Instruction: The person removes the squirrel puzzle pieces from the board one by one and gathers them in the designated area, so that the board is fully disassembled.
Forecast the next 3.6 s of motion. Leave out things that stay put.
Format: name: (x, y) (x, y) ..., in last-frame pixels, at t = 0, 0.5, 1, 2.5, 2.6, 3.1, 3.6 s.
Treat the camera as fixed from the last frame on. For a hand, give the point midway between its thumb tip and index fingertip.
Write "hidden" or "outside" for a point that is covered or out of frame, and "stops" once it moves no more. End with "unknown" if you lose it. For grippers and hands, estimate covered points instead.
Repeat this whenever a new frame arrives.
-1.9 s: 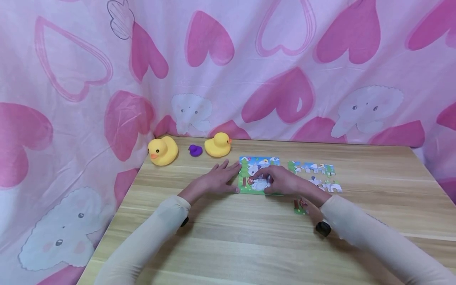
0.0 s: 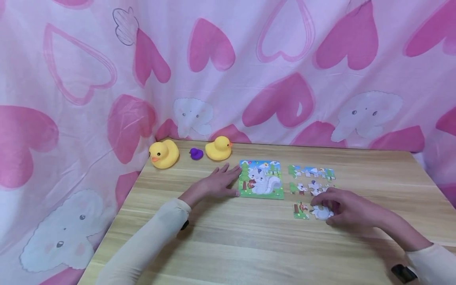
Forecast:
green and white corner puzzle piece: (276, 192) (276, 192) (276, 192) (276, 185) (281, 185) (327, 191) (343, 209)
right hand: (322, 214) (295, 192) (274, 190) (279, 187) (284, 187) (329, 194) (345, 212)

